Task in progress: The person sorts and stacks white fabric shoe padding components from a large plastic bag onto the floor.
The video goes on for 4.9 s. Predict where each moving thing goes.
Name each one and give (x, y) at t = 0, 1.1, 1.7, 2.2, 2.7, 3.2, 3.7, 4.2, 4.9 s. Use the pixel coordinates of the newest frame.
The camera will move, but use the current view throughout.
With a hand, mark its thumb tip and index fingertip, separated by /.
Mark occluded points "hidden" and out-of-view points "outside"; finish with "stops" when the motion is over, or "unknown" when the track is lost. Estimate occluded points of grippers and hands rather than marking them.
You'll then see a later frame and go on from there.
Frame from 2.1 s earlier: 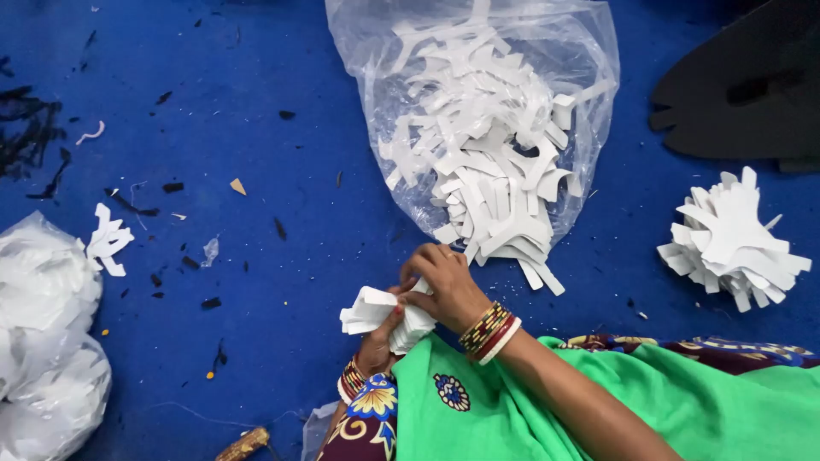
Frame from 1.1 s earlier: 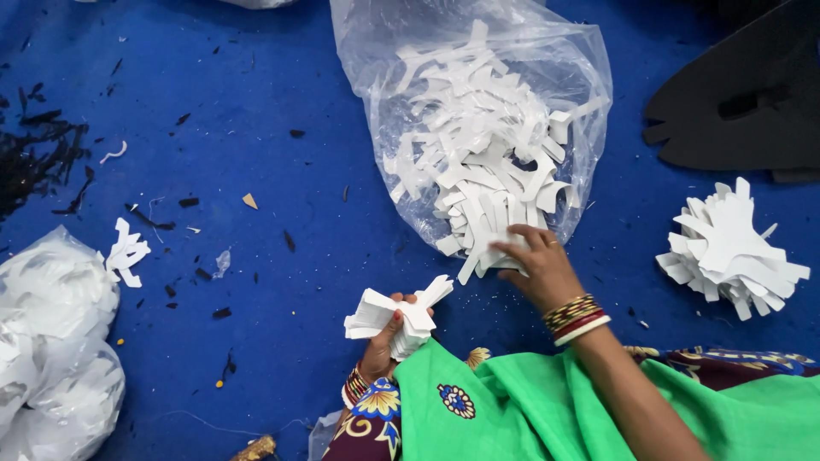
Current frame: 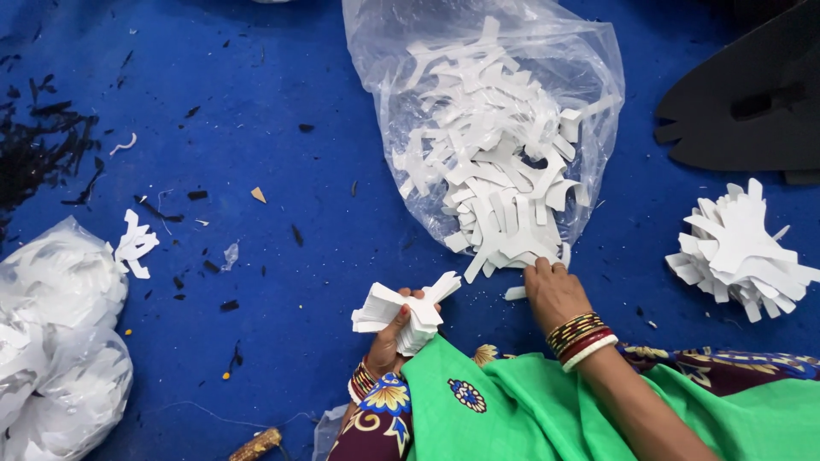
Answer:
white Y-shaped fabric piece: (536, 282) (441, 300) hidden hidden hidden hidden hidden hidden hidden
white Y-shaped fabric piece: (523, 239) (523, 239) (524, 242) (755, 194) (754, 240) stops
white Y-shaped fabric piece: hidden hidden hidden hidden (529, 254) (524, 251) (536, 261) (472, 286) (432, 310)
left hand: (407, 307)/(411, 294) (415, 305)/(426, 293) (410, 304)/(417, 290) (409, 302)/(417, 288) (408, 301)/(414, 288) (408, 304)/(415, 290) (407, 302)/(415, 289) (421, 314)/(428, 299) (414, 309)/(420, 296)
right hand: (536, 285)/(533, 277) (460, 281)/(472, 272) (533, 247)/(543, 234) (782, 236)/(776, 219) (593, 229)/(591, 232) (501, 258)/(534, 240) (551, 259)/(546, 250) (491, 289)/(476, 274) (542, 271)/(546, 254)

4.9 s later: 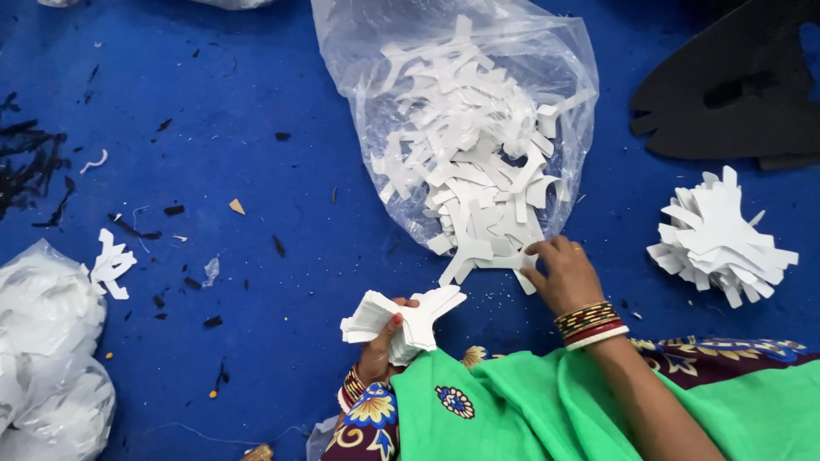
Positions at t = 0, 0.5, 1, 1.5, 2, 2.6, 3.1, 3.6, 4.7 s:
white Y-shaped fabric piece: (515, 259) (515, 251) (492, 274) (729, 215) (726, 232) hidden hidden hidden hidden
white Y-shaped fabric piece: hidden (464, 248) (464, 248) (464, 248) (464, 246) (637, 210) (730, 231) stops
white Y-shaped fabric piece: hidden hidden hidden hidden hidden (494, 250) (494, 250) (493, 257) (448, 301)
right hand: (524, 269)/(527, 253) (524, 265)/(527, 251) (506, 278)/(498, 268) (734, 230)/(746, 205) (466, 259)/(475, 240) (633, 235)/(633, 230) (607, 247)/(604, 232) (494, 256)/(506, 239) (475, 289)/(468, 289)

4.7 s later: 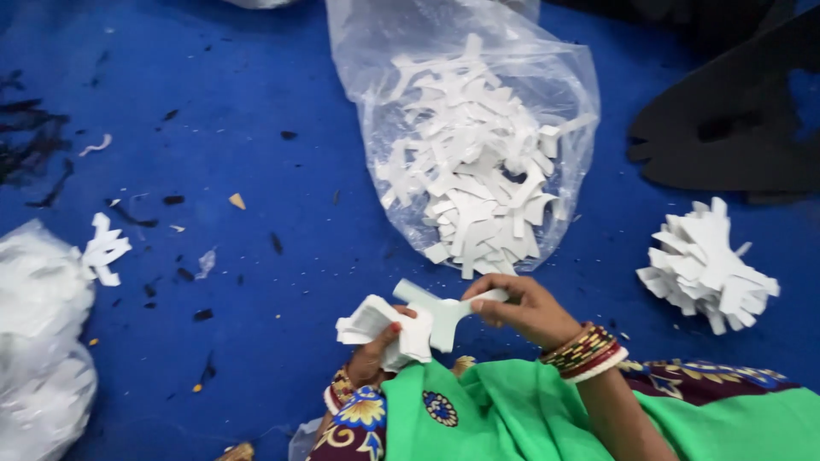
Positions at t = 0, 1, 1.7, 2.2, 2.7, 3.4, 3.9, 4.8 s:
white Y-shaped fabric piece: (445, 311) (414, 324) hidden hidden hidden hidden hidden hidden
white Y-shaped fabric piece: hidden (508, 251) (513, 261) (452, 299) (734, 274) (719, 263) stops
white Y-shaped fabric piece: hidden hidden hidden hidden hidden (488, 228) (420, 310) (414, 322)
right hand: (474, 301)/(466, 300) (498, 266)/(504, 256) (521, 261)/(520, 257) (466, 308)/(463, 305) (730, 287)/(784, 298) (483, 245)/(492, 227) (434, 306)/(435, 300) (471, 215)/(494, 185)

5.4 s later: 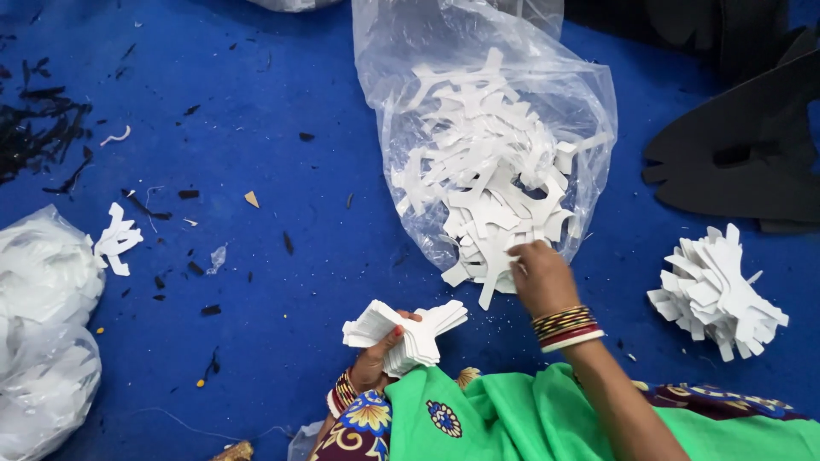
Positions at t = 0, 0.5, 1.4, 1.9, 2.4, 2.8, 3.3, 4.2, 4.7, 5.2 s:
white Y-shaped fabric piece: (500, 260) (528, 274) (729, 283) (729, 283) hidden hidden hidden hidden hidden hidden
white Y-shaped fabric piece: hidden hidden (494, 208) (511, 222) (639, 256) (738, 240) (744, 289) (735, 279) stops
white Y-shaped fabric piece: hidden hidden hidden hidden (520, 279) (520, 279) (520, 279) (534, 282) (526, 298) (534, 299)
right hand: (514, 265)/(515, 253) (547, 276)/(549, 268) (484, 214)/(490, 207) (528, 229)/(525, 221) (679, 276)/(672, 257) (772, 276)/(766, 256) (776, 310)/(788, 292) (544, 265)/(554, 233) (544, 320)/(537, 291) (540, 312)/(531, 286)

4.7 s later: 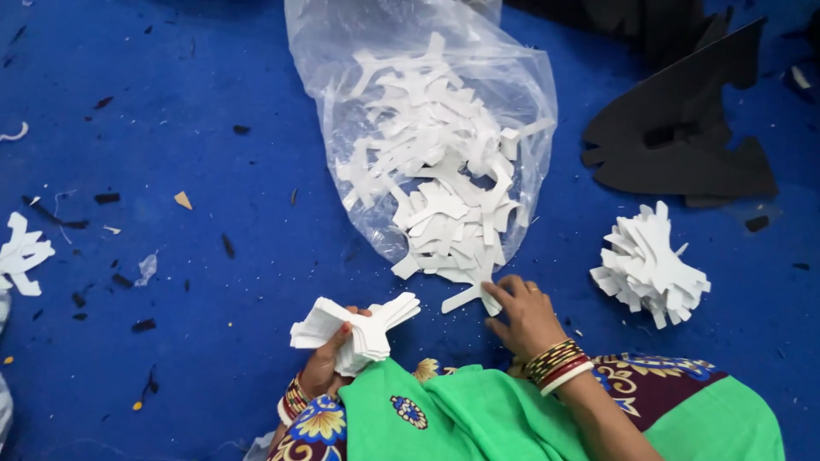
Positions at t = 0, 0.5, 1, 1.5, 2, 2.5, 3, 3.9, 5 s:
white Y-shaped fabric piece: (477, 291) (485, 291) (447, 285) (372, 328) (375, 327) hidden hidden hidden hidden
white Y-shaped fabric piece: hidden hidden hidden (463, 277) (467, 295) (458, 305) (516, 290) (660, 261) hidden
white Y-shaped fabric piece: hidden hidden hidden hidden (477, 323) (469, 322) (469, 322) (474, 316) (659, 265)
right hand: (493, 313)/(485, 284) (489, 304)/(480, 279) (455, 296)/(447, 283) (387, 331)/(386, 315) (484, 330)/(492, 318) (463, 314)/(459, 299) (523, 280)/(515, 275) (467, 332)/(492, 315) (511, 302)/(501, 283)

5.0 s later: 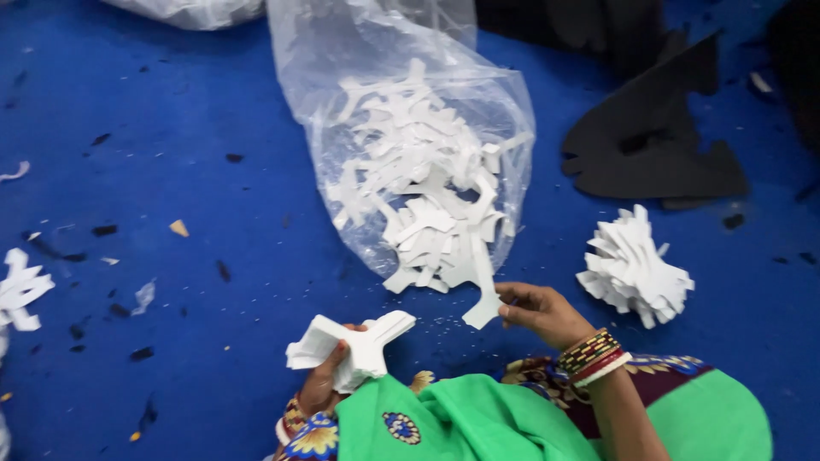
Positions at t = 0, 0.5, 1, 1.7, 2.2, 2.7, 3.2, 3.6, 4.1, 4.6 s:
stack of white fabric pieces: (350, 346) (351, 340) (344, 350) (333, 345) (328, 346) (337, 345) (337, 345) (338, 343) (336, 349) (329, 354)
white Y-shaped fabric piece: (486, 295) (478, 294) (406, 316) (658, 270) (628, 265) (628, 265) (628, 265) (628, 265) (628, 265) hidden
white Y-shaped fabric piece: hidden hidden hidden (456, 272) (456, 272) (456, 275) (461, 292) (474, 273) (472, 292) (362, 339)
left hand: (344, 340)/(356, 329) (343, 336)/(356, 324) (343, 344)/(360, 332) (328, 337)/(340, 327) (322, 340)/(334, 330) (328, 340)/(342, 329) (328, 340)/(341, 327) (329, 341)/(340, 327) (329, 343)/(344, 334) (344, 351)/(348, 331)
right hand: (502, 309)/(492, 290) (499, 303)/(484, 287) (424, 317)/(406, 308) (691, 283)/(681, 267) (565, 271)/(562, 262) (450, 286)/(461, 272) (454, 304)/(464, 295) (476, 286)/(481, 276) (487, 281)/(489, 277) (378, 338)/(382, 332)

